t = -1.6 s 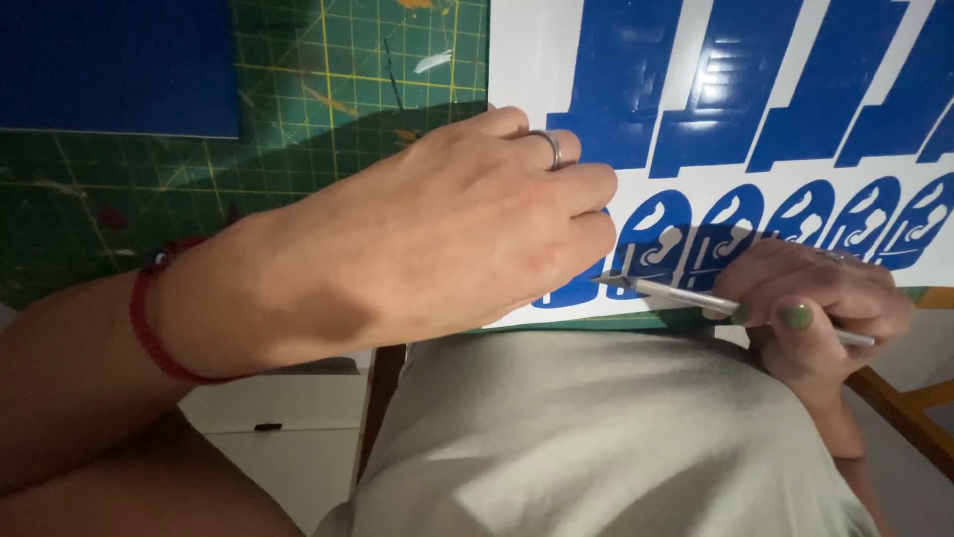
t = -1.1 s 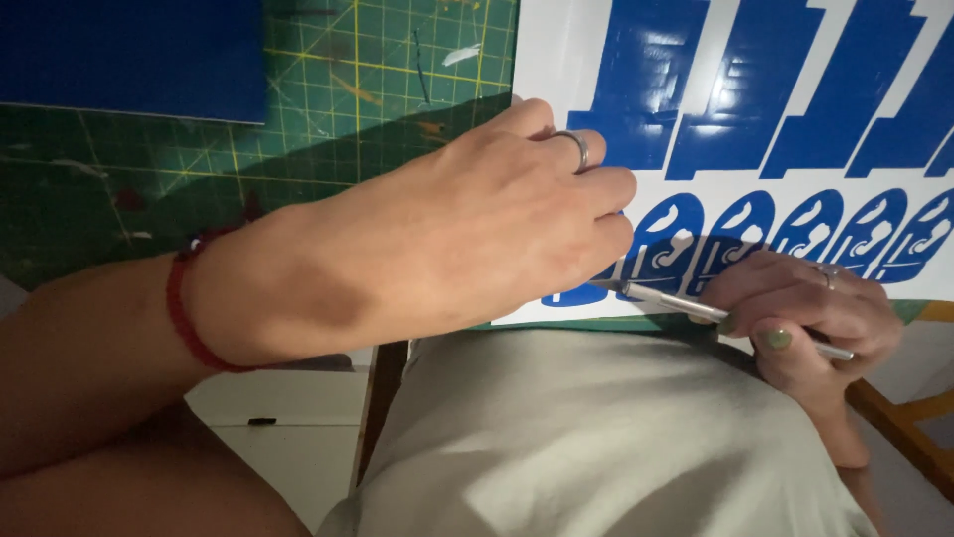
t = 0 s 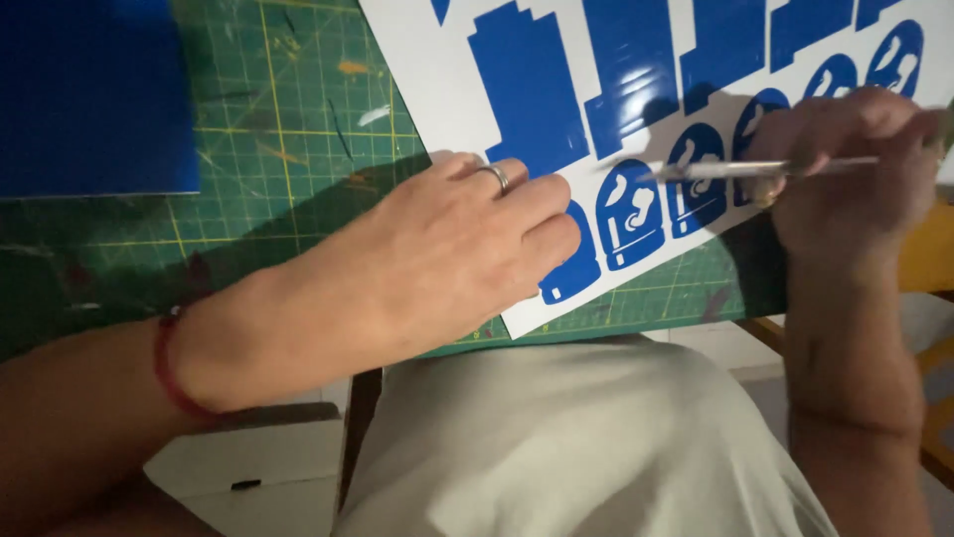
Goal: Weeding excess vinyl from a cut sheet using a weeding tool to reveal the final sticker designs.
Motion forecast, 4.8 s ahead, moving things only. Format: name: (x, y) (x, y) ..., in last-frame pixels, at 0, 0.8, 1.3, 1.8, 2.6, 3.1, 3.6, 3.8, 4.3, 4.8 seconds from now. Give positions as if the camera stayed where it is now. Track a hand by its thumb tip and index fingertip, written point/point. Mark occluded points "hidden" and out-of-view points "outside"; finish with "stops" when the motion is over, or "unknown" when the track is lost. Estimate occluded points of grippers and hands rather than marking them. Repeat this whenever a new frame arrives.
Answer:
silver craft knife: (760, 169) (693, 323) (690, 324) (684, 324) (675, 330) (678, 323) (670, 328) (671, 328) (696, 303) (695, 300)
left hand: (517, 232)/(523, 251) (543, 260)/(552, 261) (512, 261)/(517, 283) (511, 284)/(513, 296) (507, 289)/(509, 291) (521, 268)/(516, 290) (529, 251)/(519, 290) (543, 252)/(528, 291) (560, 259)/(559, 267) (587, 252)/(563, 211)
right hand: (921, 133)/(817, 169) (740, 347)/(711, 336) (739, 354)/(710, 340) (729, 353)/(704, 339) (721, 355)/(695, 350) (724, 351)/(695, 339) (707, 350)/(678, 338) (710, 352)/(679, 339) (760, 320)/(717, 323) (761, 306)/(713, 314)

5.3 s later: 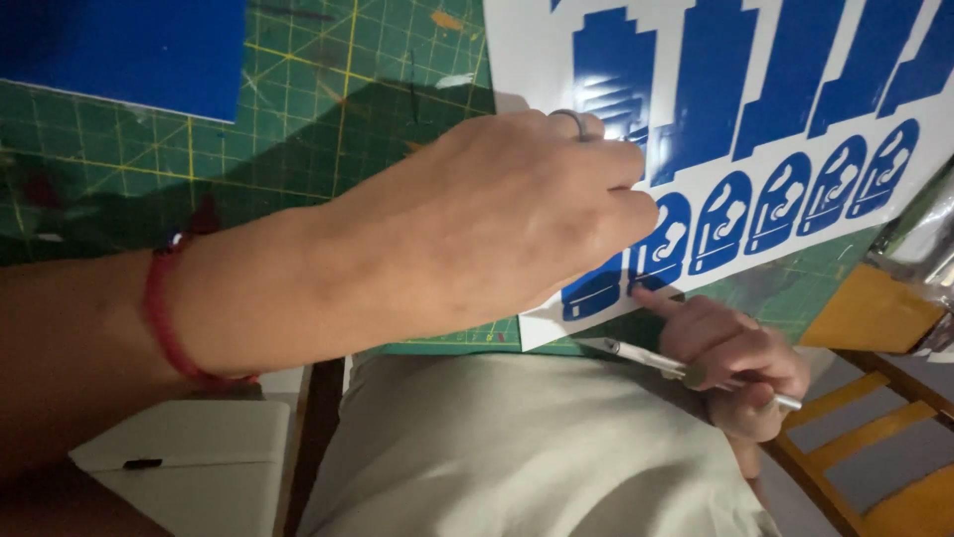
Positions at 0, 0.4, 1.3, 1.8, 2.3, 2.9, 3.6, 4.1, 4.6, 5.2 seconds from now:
silver craft knife: (678, 367) (704, 318) (686, 306) (684, 307) (696, 303) (701, 317) (686, 322) stops
left hand: (578, 216)/(599, 235) (617, 236)/(602, 228) (552, 212)/(571, 233) (567, 203)/(585, 213) (578, 202)/(581, 214) (611, 227)/(604, 205) (635, 239)/(605, 223) (593, 246)/(573, 251) (573, 244)/(578, 253) (566, 235)/(583, 250)
right hand: (758, 396)/(696, 382) (775, 356)/(721, 340) (719, 316)/(689, 314) (709, 314)/(685, 316) (741, 327)/(706, 321) (762, 321)/(710, 328) (733, 324)/(698, 335) (722, 331)/(690, 333) (713, 327)/(685, 332) (728, 324)/(695, 335)

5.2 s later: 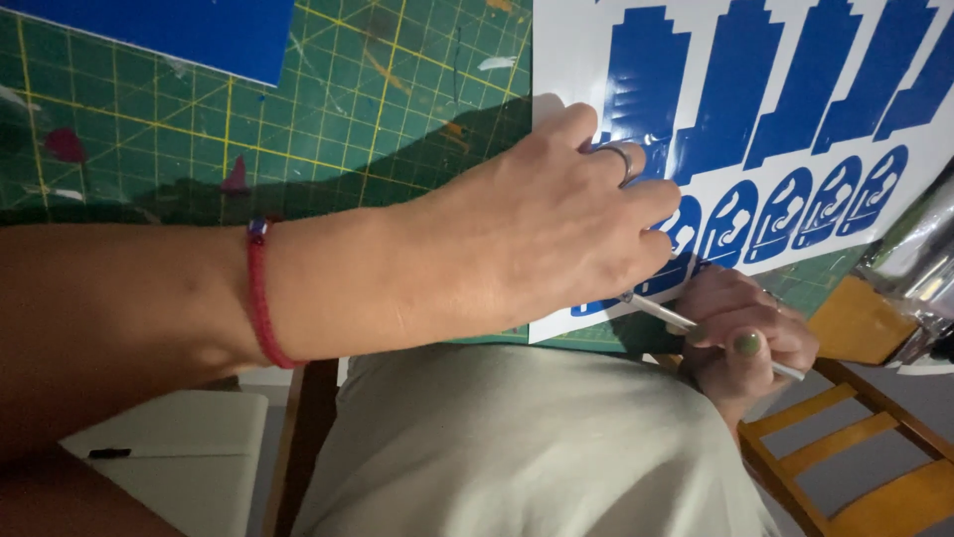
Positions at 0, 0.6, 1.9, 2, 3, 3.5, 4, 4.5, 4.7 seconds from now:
silver craft knife: (692, 325) (703, 317) (719, 332) (719, 332) (707, 323) (705, 323) stops
left hand: (586, 234)/(603, 249) (590, 233)/(584, 260) (663, 254)/(629, 236) (666, 259)/(633, 237) (601, 239)/(605, 254) (592, 249)/(581, 270) (597, 246)/(580, 283) (594, 240)/(576, 280) (598, 249)/(595, 273)
right hand: (736, 329)/(701, 340) (749, 338)/(709, 336) (788, 329)/(732, 343) (786, 328)/(734, 341) (758, 317)/(717, 330) (751, 318)/(716, 335) (744, 319)/(710, 330) (730, 328)/(707, 333) (731, 325)/(709, 330)

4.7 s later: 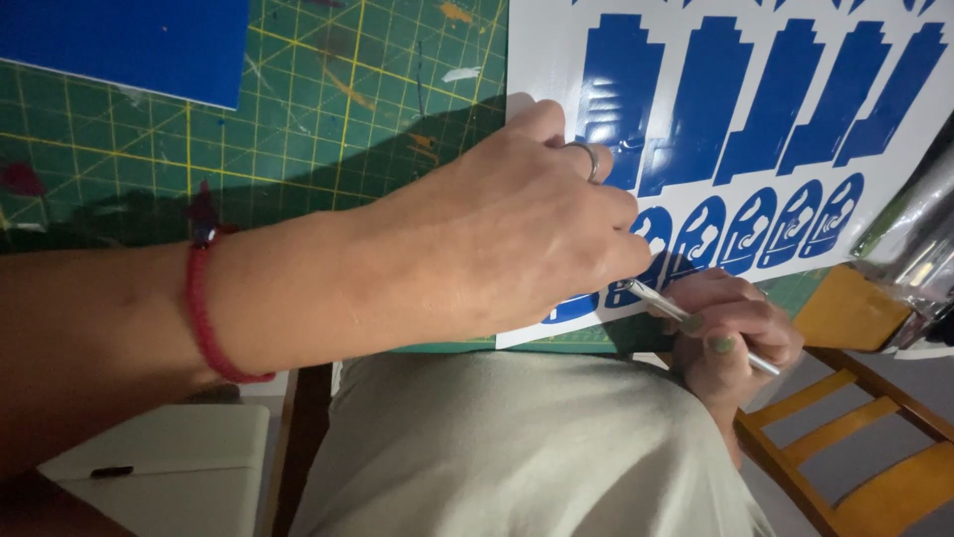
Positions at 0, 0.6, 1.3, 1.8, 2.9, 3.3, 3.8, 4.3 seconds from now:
left hand: (578, 249)/(576, 273) (598, 220)/(573, 253) (610, 228)/(633, 229) (611, 265)/(614, 229) (577, 223)/(621, 217) (575, 226)/(623, 211) (576, 222)/(628, 203) (580, 218)/(624, 206)

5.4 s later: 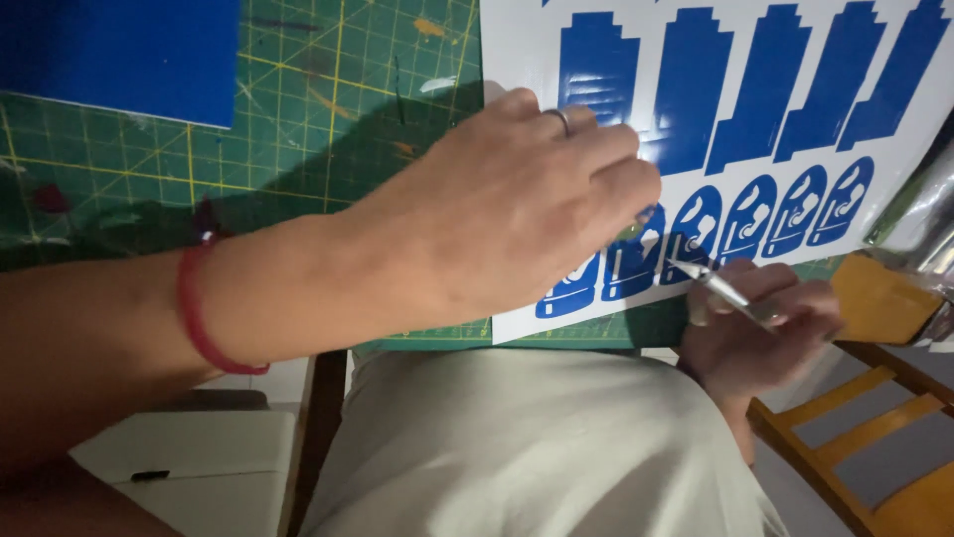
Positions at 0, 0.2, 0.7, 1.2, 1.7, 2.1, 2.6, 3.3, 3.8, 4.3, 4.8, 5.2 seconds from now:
silver craft knife: (738, 301) (742, 319) (724, 321) (822, 322) (922, 258) (934, 160) outside (937, 198) (943, 206) (934, 212) (932, 244) (882, 245)
wad of blue vinyl scraps: (647, 213) (656, 174) (659, 154) (580, 91) (804, 88) (807, 58) (867, 95) (883, 73) (895, 71) (941, 37) (937, 66) (878, 90)
left hand: (599, 197)/(611, 203) (630, 175)/(619, 172) (633, 157)/(619, 153) (588, 106)/(558, 121) (820, 102)/(784, 117) (816, 76)/(801, 98) (866, 117)/(868, 114) (863, 121)/(844, 99) (854, 152)/(829, 103) (901, 176)/(898, 29) (872, 197)/(889, 46) (825, 170)/(853, 84)
right hand: (822, 307)/(760, 314) (855, 334)/(769, 331) (810, 345)/(744, 330) (790, 328)/(807, 320) (869, 205)/(841, 182) (823, 115)/(832, 83) (871, 127)/(900, 102) (877, 149)/(895, 140) (871, 170)/(897, 154) (839, 188)/(865, 166) (857, 217)/(861, 197) (847, 194)/(849, 190)

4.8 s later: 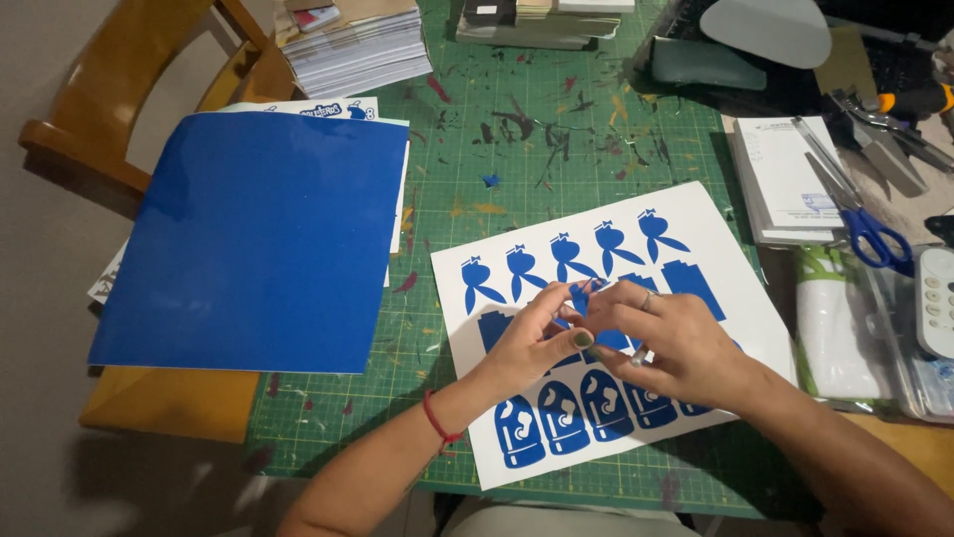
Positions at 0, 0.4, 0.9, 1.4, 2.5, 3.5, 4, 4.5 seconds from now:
silver craft knife: (644, 349) (638, 359) (662, 322) (678, 305) (670, 313) (718, 286) (684, 300) (686, 300)
wad of blue vinyl scraps: (581, 292) (583, 304) (588, 299) (591, 293) (593, 285) (608, 289) (595, 277) (605, 278)
left hand: (592, 337)/(601, 291) (588, 335)/(605, 306) (590, 333)/(606, 302) (573, 309)/(611, 303) (536, 291)/(615, 294) (565, 306)/(609, 286) (529, 284)/(600, 277) (548, 306)/(608, 281)
right hand: (599, 347)/(585, 337) (601, 341)/(590, 338) (627, 301)/(614, 302) (617, 301)/(603, 299) (599, 312)/(600, 299) (634, 281)/(638, 260) (617, 292)/(611, 283) (625, 281)/(616, 281)

